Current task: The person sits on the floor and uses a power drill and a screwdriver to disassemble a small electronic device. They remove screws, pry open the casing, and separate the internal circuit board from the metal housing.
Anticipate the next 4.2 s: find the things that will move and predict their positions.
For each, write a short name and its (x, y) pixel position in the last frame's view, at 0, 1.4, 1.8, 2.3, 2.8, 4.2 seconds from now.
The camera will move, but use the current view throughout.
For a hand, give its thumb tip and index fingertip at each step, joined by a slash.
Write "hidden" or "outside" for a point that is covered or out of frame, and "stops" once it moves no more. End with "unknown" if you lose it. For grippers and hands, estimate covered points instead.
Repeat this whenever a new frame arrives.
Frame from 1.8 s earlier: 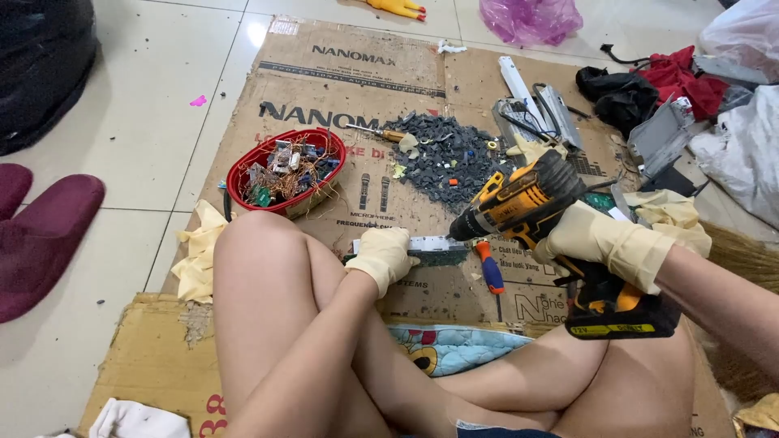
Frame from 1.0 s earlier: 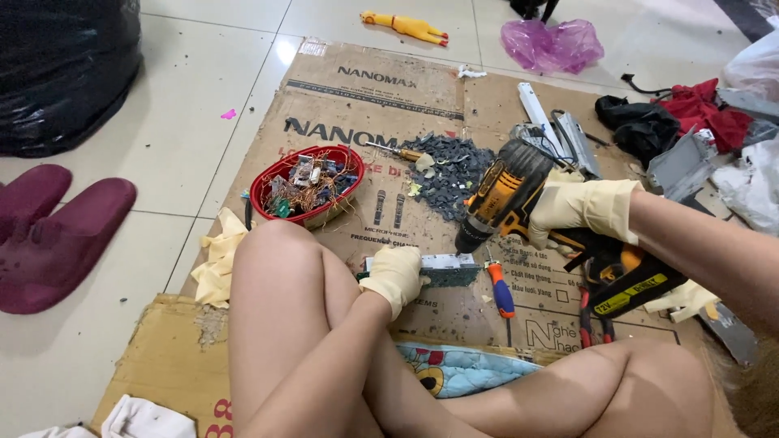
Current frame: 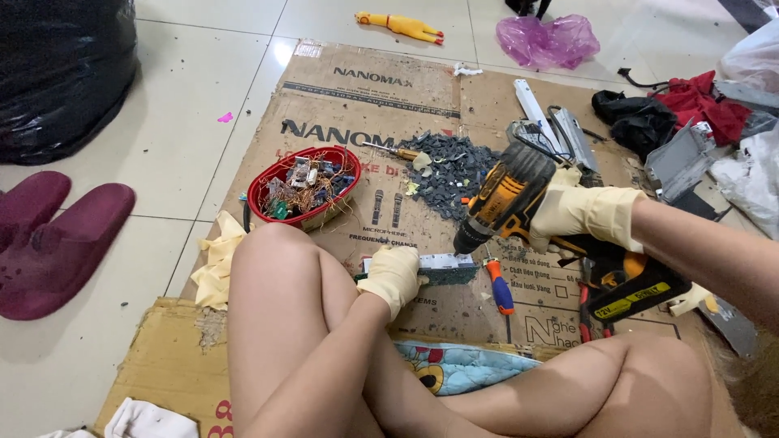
orange and black cordless drill: (550, 226) (559, 242) (562, 241) (567, 277) (641, 388) (508, 305)
green circuit board with metal housing: (421, 266) (420, 268) (421, 268) (423, 268) (430, 284) (419, 232)
left hand: (417, 281)/(408, 264) (419, 283)/(408, 270) (418, 285)/(408, 266) (423, 284)/(409, 266) (444, 247)/(426, 245) (433, 220)/(428, 223)
right hand: (547, 244)/(548, 232) (551, 259)/(544, 247) (550, 260)/(552, 259) (538, 298)/(550, 289) (636, 361)/(627, 384) (500, 295)/(486, 281)

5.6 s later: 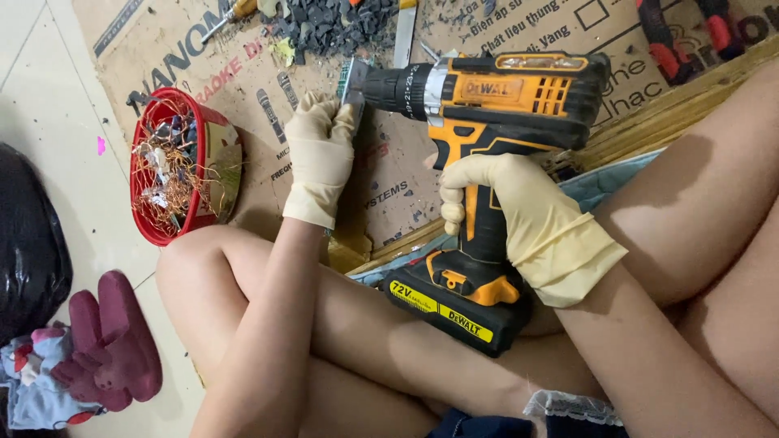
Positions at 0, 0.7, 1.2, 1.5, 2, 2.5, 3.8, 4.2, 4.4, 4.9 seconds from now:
green circuit board with metal housing: (346, 131) (350, 128) (354, 131) (355, 132) (354, 130) (352, 125) (342, 148) (349, 150) stops
left hand: (345, 108)/(349, 107) (356, 107)/(350, 105) (359, 109)/(352, 107) (359, 110)/(352, 112) (359, 113)/(353, 118) (382, 110)/(303, 94) (351, 113)/(345, 133) (355, 115)/(349, 139) stops
right hand: (453, 180)/(427, 164) (453, 189)/(438, 167) (457, 188)/(444, 168) (457, 188)/(445, 171) (454, 190)/(431, 163) (471, 162)/(455, 159) (467, 177)/(468, 184) (456, 183)/(433, 170) (455, 183)/(431, 169) (456, 187)/(437, 177)

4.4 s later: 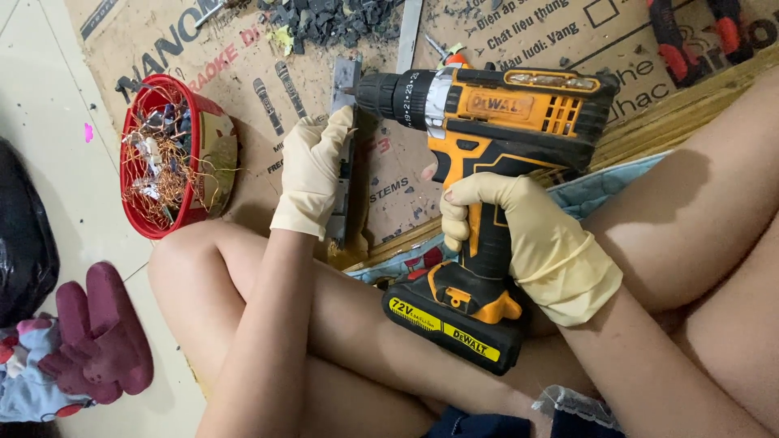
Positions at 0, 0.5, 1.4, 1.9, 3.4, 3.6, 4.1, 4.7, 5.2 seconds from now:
orange and black cordless drill: (489, 190) (487, 193) (502, 186) (528, 166) (536, 160) (545, 157) (545, 162) (547, 161) (538, 167)
green circuit board with metal housing: (343, 148) (344, 153) (354, 156) (365, 130) (378, 140) (380, 138) (379, 137) (362, 104) (360, 120)
left hand: (352, 114)/(341, 140) (355, 116)/(341, 136) (369, 124)/(347, 140) (406, 148)/(339, 137) (414, 160)/(342, 126) (413, 154)/(342, 121) (407, 144)/(342, 119) (392, 145)/(359, 149) (396, 153)/(353, 154)
right hand: (457, 191)/(432, 174) (457, 194)/(438, 183) (469, 188)/(446, 169) (505, 161)/(498, 165) (518, 150)/(494, 131) (559, 113)/(541, 153) (539, 122)/(548, 157) (532, 132)/(541, 152) (517, 142)/(525, 160)

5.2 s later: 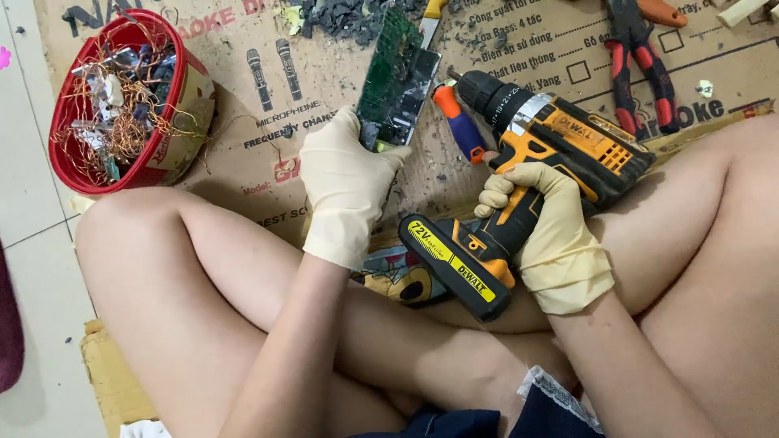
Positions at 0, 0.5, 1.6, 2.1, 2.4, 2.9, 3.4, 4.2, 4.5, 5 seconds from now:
orange and black cordless drill: (531, 185) (531, 185) (546, 189) (529, 188) (536, 183) (535, 172) (534, 160) (543, 162) (544, 159) (546, 153)
green circuit board with metal housing: (387, 109) (390, 108) (377, 115) (357, 124) (357, 119) (367, 123) (366, 131) stops
left hand: (411, 148)/(371, 138) (407, 149)/(371, 144) (402, 140)/(336, 112) (365, 114)/(363, 120) (376, 104)/(350, 97) (387, 116)/(359, 109) (380, 125)/(349, 121) (377, 134)/(342, 130) (378, 135)/(343, 133) (375, 125)/(342, 123)
right hand: (518, 162)/(522, 177) (527, 165)/(531, 179) (521, 177)/(530, 186) (496, 185)/(469, 166) (496, 182)/(469, 159) (498, 176)/(469, 155) (485, 156)/(493, 176) (503, 164)/(483, 157) (502, 163)/(498, 165) (504, 160)/(504, 160)

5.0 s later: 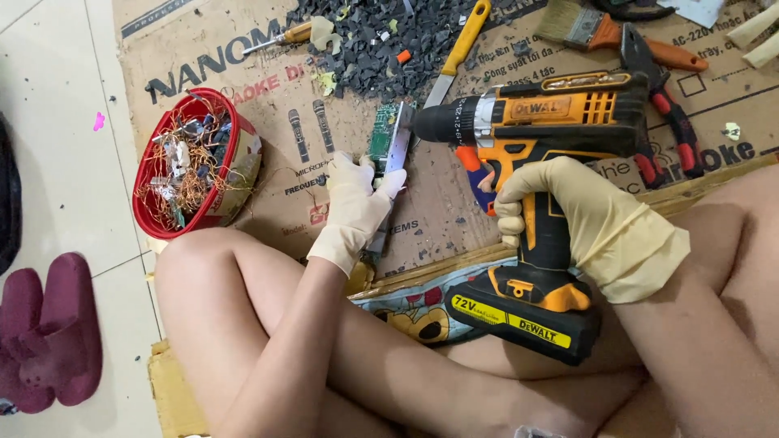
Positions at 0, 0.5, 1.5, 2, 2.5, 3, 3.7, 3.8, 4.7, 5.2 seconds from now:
orange and black cordless drill: (543, 189) (549, 187) (550, 191) (633, 136) (620, 137) (629, 124) (656, 107) stops
green circuit board with metal housing: (386, 173) (388, 174) (388, 173) (388, 164) (400, 178) (406, 183) (413, 189) (415, 197) (388, 196) (400, 193)
blue and orange screwdriver: (476, 174) (476, 174) (476, 174) (476, 174) (476, 174) (476, 174) (476, 174) (476, 174) (476, 174) (495, 161)
left hand: (391, 163)/(362, 163) (399, 163)/(362, 162) (405, 171)/(364, 163) (387, 157)/(399, 159) (397, 165)/(406, 175) (404, 175)/(417, 174) (415, 183)/(421, 191) (419, 193)/(418, 198) (385, 187)/(390, 160) (446, 209)/(425, 176)
right hand: (508, 195)/(508, 195) (512, 184)/(534, 183) (516, 188)/(495, 179) (617, 109)/(593, 106) (606, 119)/(605, 132) (619, 106)/(627, 106) (650, 112)/(679, 133) (622, 118)/(641, 113) (453, 186)/(474, 179) (494, 154)/(528, 156)

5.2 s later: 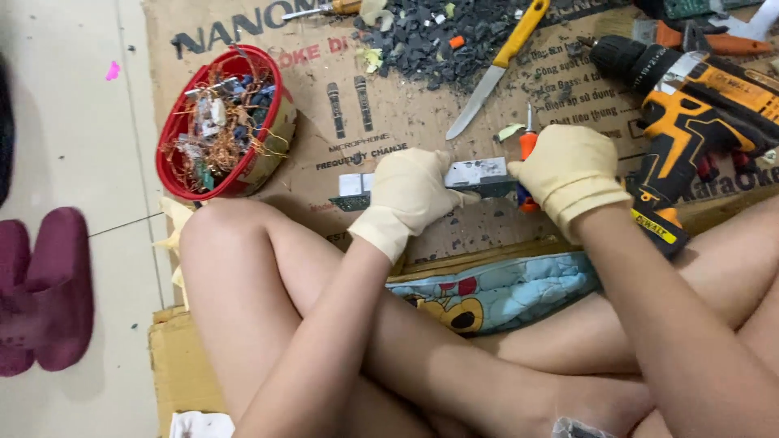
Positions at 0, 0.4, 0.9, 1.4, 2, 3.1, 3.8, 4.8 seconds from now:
green circuit board with metal housing: (426, 185) (421, 185) (420, 188) (423, 190) (428, 186) (440, 205) (438, 204) (443, 198)
blue and orange screwdriver: (527, 163) (533, 159) (518, 189) (545, 230) (551, 238) (567, 264) (558, 301) (525, 264)
left hand: (473, 205)/(451, 173) (468, 201)/(445, 173) (479, 211)/(447, 180) (483, 199)/(447, 179) (490, 196)/(448, 170) (497, 212)/(462, 195) (491, 207)/(458, 190) (484, 195)/(460, 181)
right hand: (519, 160)/(548, 166) (522, 163)/(530, 149) (509, 180)/(516, 167) (533, 191)/(526, 185) (522, 198)/(523, 191) (539, 218)/(544, 211) (539, 232)/(536, 214) (512, 229)/(517, 204)

